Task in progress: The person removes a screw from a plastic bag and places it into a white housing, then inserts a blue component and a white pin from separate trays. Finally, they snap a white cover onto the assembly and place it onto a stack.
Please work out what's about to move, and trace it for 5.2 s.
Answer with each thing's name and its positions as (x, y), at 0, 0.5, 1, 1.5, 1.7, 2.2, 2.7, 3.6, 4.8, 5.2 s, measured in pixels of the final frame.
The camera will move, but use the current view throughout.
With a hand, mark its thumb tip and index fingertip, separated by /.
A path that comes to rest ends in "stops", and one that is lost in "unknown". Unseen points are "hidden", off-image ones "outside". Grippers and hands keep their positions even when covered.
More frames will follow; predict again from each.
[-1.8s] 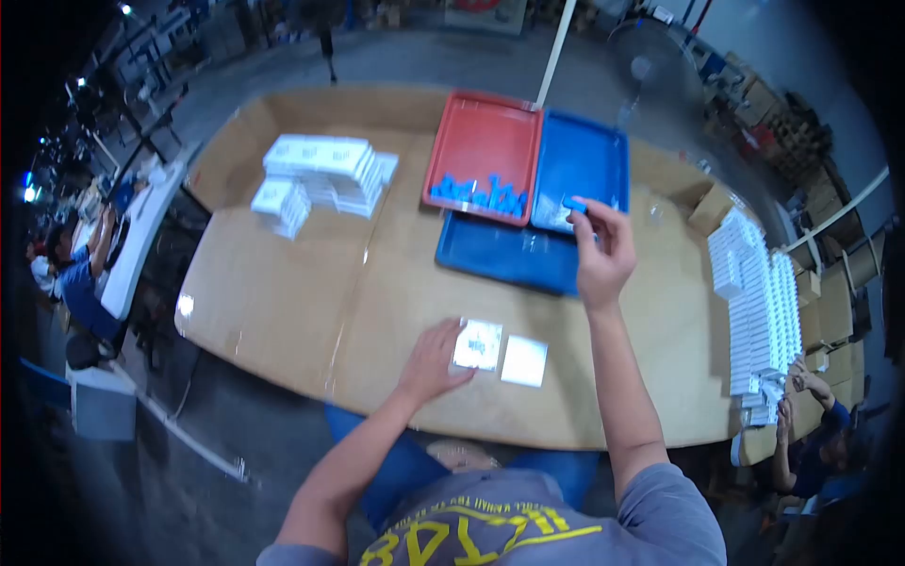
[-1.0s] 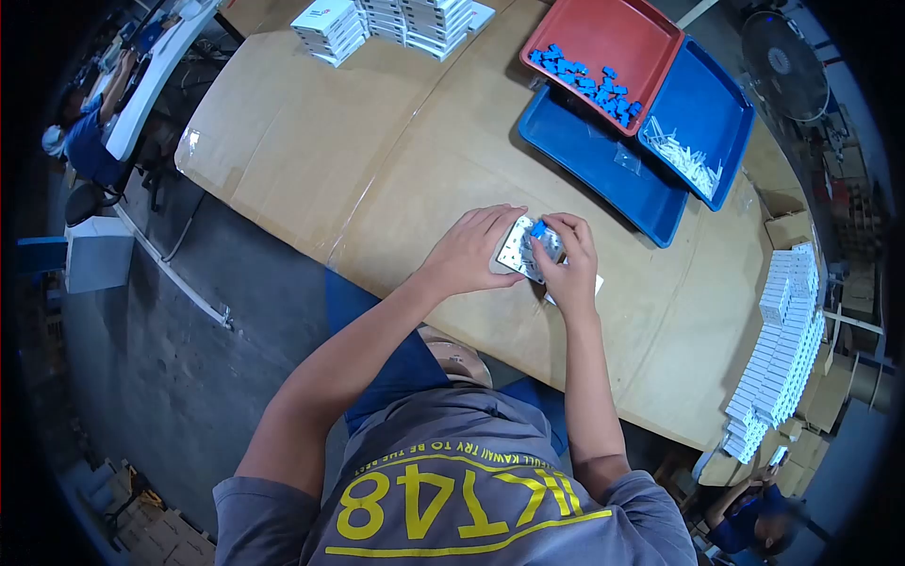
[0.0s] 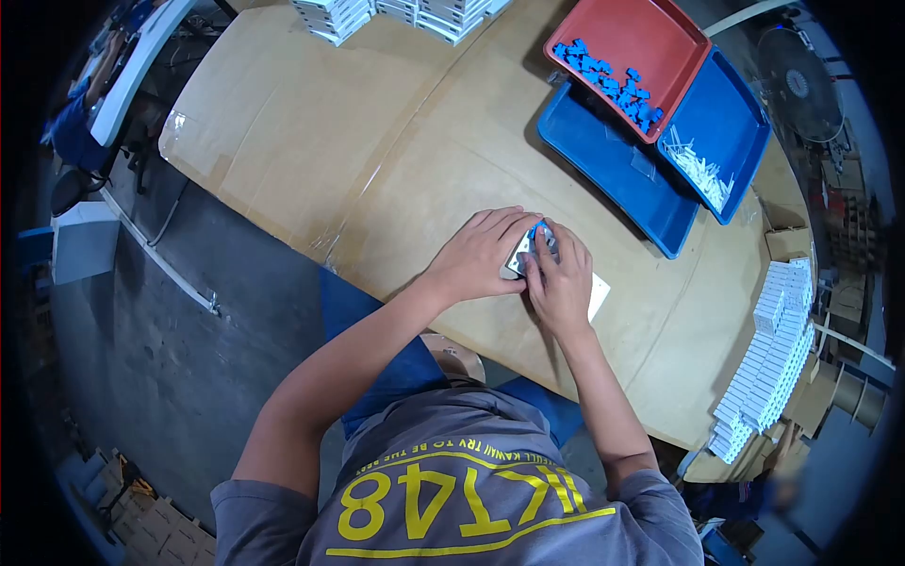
white square housing: (527, 252) (531, 253) (544, 258) (547, 288) (527, 295) (524, 326) (551, 363) (551, 366) (535, 361) (528, 350)
white square cover: (597, 294) (597, 294) (585, 304) (598, 321) (600, 319) (636, 343) (657, 369) (579, 358) (551, 351) (553, 348)
small blue component: (537, 232) (547, 231) (539, 231) (544, 286) (546, 308) (542, 347) (566, 386) (567, 386) (551, 376) (542, 367)
left hand: (524, 280)/(537, 218) (520, 280)/(540, 221) (534, 292)/(538, 222) (555, 307)/(541, 238) (511, 272)/(529, 253) (501, 290)/(555, 306) (533, 325)/(585, 347) (534, 327)/(578, 340) (525, 325)/(560, 337) (515, 315)/(553, 330)
right hand: (531, 259)/(540, 233) (528, 262)/(543, 229) (573, 330)/(596, 297) (619, 320)/(613, 316) (620, 319)/(624, 312) (662, 344)/(649, 305) (693, 370)/(672, 320) (587, 367)/(571, 332) (553, 345)/(531, 331) (548, 336)/(531, 353)

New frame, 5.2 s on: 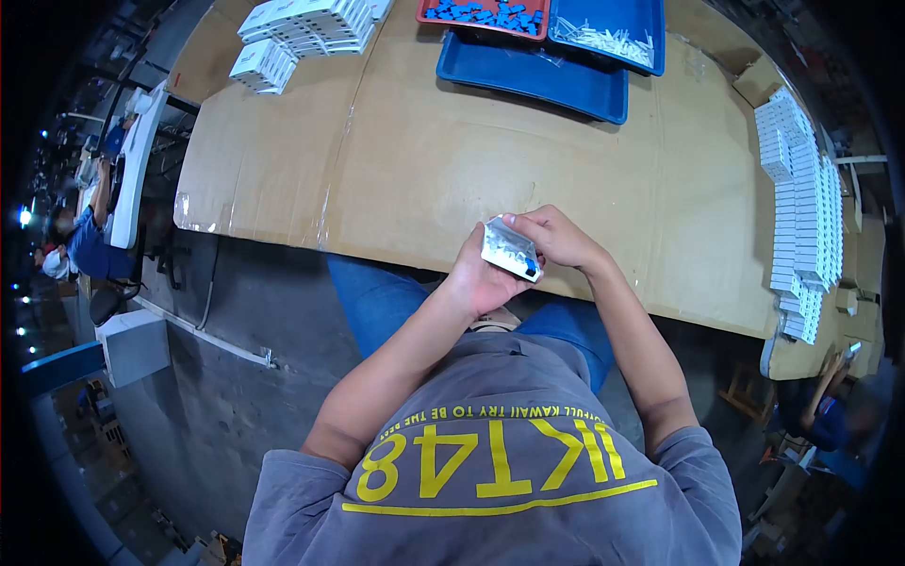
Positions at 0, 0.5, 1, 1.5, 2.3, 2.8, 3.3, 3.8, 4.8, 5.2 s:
white square housing: (509, 252) (508, 252) (508, 253) (507, 252) (500, 259) (498, 275) (526, 258) (530, 279) (542, 254) (538, 267)
white square cover: (515, 228) (513, 230) (513, 230) (513, 228) (522, 263) (515, 278) (525, 280) (531, 296) (543, 270) (538, 281)
right hand: (504, 218)/(506, 248) (501, 219)/(510, 252) (498, 222)/(504, 249) (497, 220)/(503, 247) (513, 287)/(510, 228) (505, 319)/(502, 242) (556, 261)/(545, 229) (556, 289)/(554, 256) (543, 274)/(552, 243) (547, 292)/(550, 253)

